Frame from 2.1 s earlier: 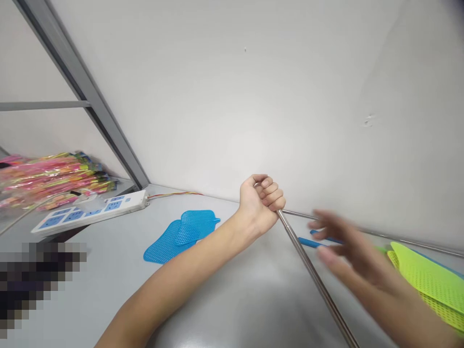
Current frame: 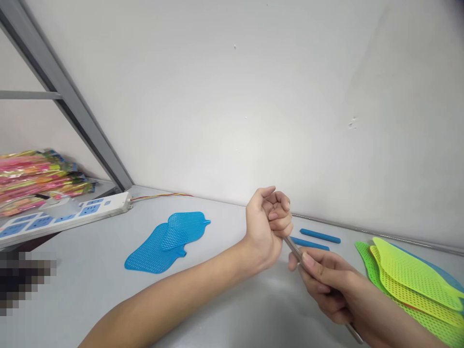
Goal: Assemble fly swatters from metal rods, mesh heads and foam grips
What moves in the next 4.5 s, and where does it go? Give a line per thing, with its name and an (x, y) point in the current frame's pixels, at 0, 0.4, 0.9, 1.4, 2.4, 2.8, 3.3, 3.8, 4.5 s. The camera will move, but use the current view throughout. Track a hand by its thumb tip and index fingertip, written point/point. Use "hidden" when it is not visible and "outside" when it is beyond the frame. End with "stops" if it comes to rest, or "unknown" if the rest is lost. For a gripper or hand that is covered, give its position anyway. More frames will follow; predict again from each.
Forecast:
telescopic metal rod: (315, 277) (320, 254) (332, 244) (351, 239) (324, 247) (304, 262) (298, 279) (298, 277) (294, 303)
blue mesh swatter head: (185, 229) (185, 229) (185, 229) (185, 229) (185, 230) (227, 254) (236, 271) (238, 270) (232, 302)
left hand: (276, 190)/(285, 207) (268, 183)/(280, 186) (278, 191)/(292, 197) (278, 184)/(288, 198) (217, 229)/(218, 230) (244, 244)/(248, 242) (238, 301)/(242, 238) (244, 296)/(244, 242) (252, 277)/(242, 274)
right hand: (301, 252)/(295, 270) (312, 235)/(299, 246) (324, 225)/(309, 234) (343, 222)/(323, 227) (316, 232)/(301, 238) (304, 261)/(297, 272) (296, 280)/(314, 294) (296, 278)/(317, 289) (300, 307)/(323, 315)

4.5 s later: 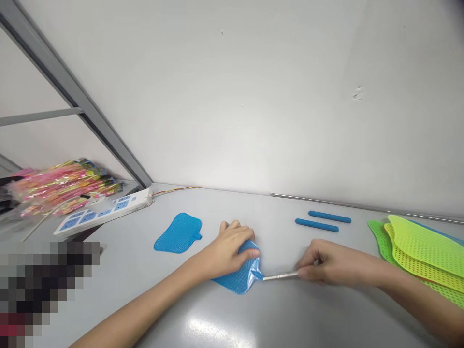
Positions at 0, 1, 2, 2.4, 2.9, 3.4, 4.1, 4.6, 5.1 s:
telescopic metal rod: (299, 275) (289, 266) (268, 220) (271, 218) (270, 244) (267, 260) (289, 228) (304, 211) (308, 221)
blue mesh swatter head: (236, 268) (219, 244) (199, 236) (200, 236) (182, 244) (181, 263) (219, 227) (224, 202) (228, 210)
blue foam grip: (317, 225) (317, 225) (337, 189) (330, 198) (305, 246) (301, 260) (327, 229) (346, 213) (347, 224)
left hand: (259, 254)/(251, 252) (262, 249)/(250, 250) (248, 232)/(251, 234) (249, 234)/(253, 233) (256, 248)/(247, 255) (255, 264)/(253, 273) (226, 201)/(214, 170) (229, 199)/(238, 196) (236, 214)/(239, 214)
right hand: (304, 277)/(326, 284) (289, 265)/(287, 284) (349, 183)/(349, 197) (338, 192)/(336, 199) (316, 250)/(317, 262) (303, 255)/(302, 278) (330, 224)/(322, 237) (347, 214)/(336, 224) (343, 220)/(341, 238)

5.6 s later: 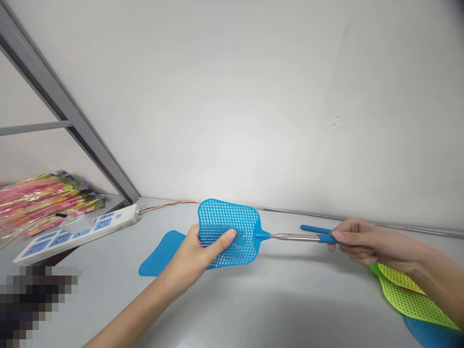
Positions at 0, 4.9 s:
telescopic metal rod: (303, 237) (451, 265)
blue mesh swatter head: (229, 233) (384, 246)
blue mesh swatter head: (162, 254) (183, 251)
left hand: (234, 233)/(234, 232) (189, 260)/(189, 234)

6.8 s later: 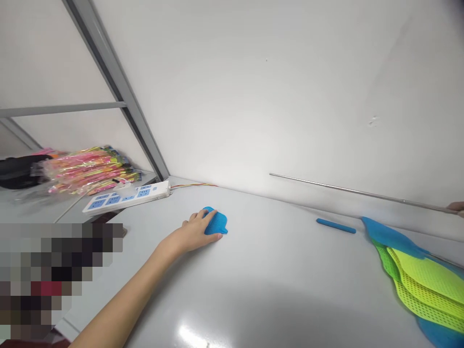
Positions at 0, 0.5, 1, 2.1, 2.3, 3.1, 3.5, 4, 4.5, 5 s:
blue mesh swatter head: (212, 222) (201, 228) stops
left hand: (220, 233)/(217, 211) (233, 219)/(231, 195) (275, 281)/(274, 282) (284, 306)/(266, 303) (283, 305)/(268, 304) (286, 293)/(252, 278) (283, 290)/(250, 288) (286, 294)/(252, 297) (297, 318)/(264, 313) (282, 318)/(296, 319)

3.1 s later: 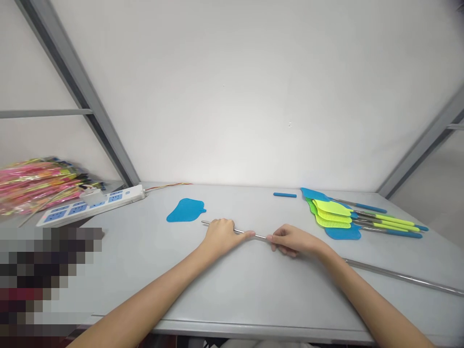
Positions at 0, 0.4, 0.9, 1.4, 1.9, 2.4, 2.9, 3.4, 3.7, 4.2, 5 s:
telescopic metal rod: (330, 256) (327, 247) (324, 244) (334, 249) (339, 255) (341, 257) (340, 258) (342, 256) (343, 257) (341, 264) (339, 254)
left hand: (253, 233)/(232, 238) (252, 232)/(231, 243) (253, 234)/(233, 248) (261, 242)/(242, 255) (252, 245)/(261, 246) (249, 242)/(243, 250) (248, 245)/(242, 252) (247, 254)/(249, 257) (250, 255)/(250, 259) (249, 245)/(239, 253) (239, 239)/(234, 246)
right hand: (270, 237)/(276, 252) (275, 237)/(284, 251) (277, 238)/(285, 252) (274, 243)/(281, 258) (273, 246)/(274, 258) (273, 248)/(276, 259) (273, 249)/(277, 262) (274, 254)/(278, 265) (272, 256)/(275, 267) (270, 251)/(273, 263) (274, 246)/(282, 258)

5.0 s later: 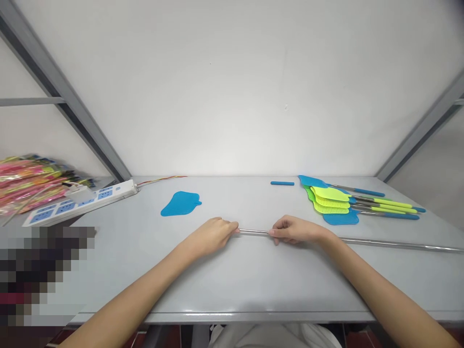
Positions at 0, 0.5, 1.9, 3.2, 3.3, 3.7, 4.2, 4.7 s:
telescopic metal rod: (337, 240) (338, 240) (340, 243) (346, 244) stops
left hand: (235, 230)/(231, 237) (232, 234)/(234, 239) (248, 234)/(238, 244) (250, 239)/(241, 248) (250, 238)/(240, 248) (247, 238)/(235, 245) (239, 226)/(228, 236) (239, 224)/(230, 236)
right hand: (271, 235)/(279, 247) (270, 237)/(278, 248) (268, 236)/(273, 249) (268, 240)/(267, 251) (268, 239)/(268, 250) (269, 235)/(268, 249) (275, 228)/(279, 245) (275, 229)/(280, 246)

